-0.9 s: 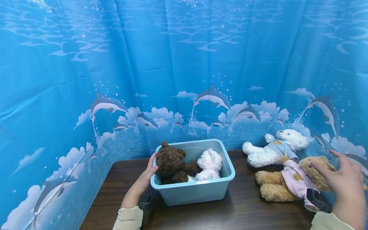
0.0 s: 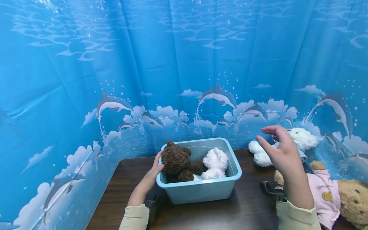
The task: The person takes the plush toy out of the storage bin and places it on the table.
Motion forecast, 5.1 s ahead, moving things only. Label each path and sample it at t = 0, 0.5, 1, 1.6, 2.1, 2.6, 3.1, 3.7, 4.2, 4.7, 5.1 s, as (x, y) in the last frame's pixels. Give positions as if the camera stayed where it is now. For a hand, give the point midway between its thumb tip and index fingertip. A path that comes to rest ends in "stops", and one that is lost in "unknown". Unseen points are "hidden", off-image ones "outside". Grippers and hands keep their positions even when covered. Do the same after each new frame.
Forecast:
dark brown teddy bear: (180, 164) (180, 164) (180, 164) (180, 164) (176, 165) (175, 165) (176, 158) (189, 140) (231, 128) (270, 126) (267, 128)
right hand: (256, 133) (228, 129) (189, 123) (166, 137) (167, 157) (170, 159) (171, 148) (194, 136) (247, 135) (291, 137) (286, 135)

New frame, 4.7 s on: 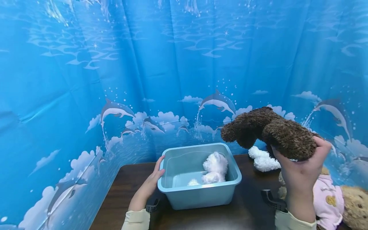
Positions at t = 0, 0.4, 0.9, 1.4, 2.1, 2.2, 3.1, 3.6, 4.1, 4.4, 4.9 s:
dark brown teddy bear: (266, 130) (265, 132) (258, 144) (251, 150) (254, 155) (255, 155) (254, 153) (250, 153) stops
right hand: (286, 140) (282, 138) (269, 142) (258, 148) (265, 153) (265, 153) (262, 147) (255, 142) (253, 141) (233, 134) (199, 142)

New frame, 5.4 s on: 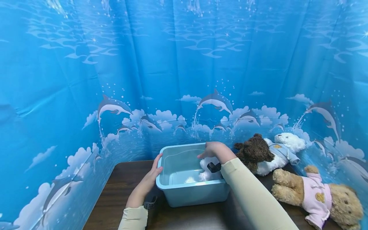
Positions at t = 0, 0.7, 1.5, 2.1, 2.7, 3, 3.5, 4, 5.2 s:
white plush in pale lilac shirt: (205, 172) (204, 174) (202, 166) (207, 154) (239, 145) (259, 148) (276, 163) (276, 171) (259, 184)
right hand: (198, 152) (202, 160) (199, 146) (209, 130) (256, 127) (282, 133) (307, 151) (295, 154) (263, 166)

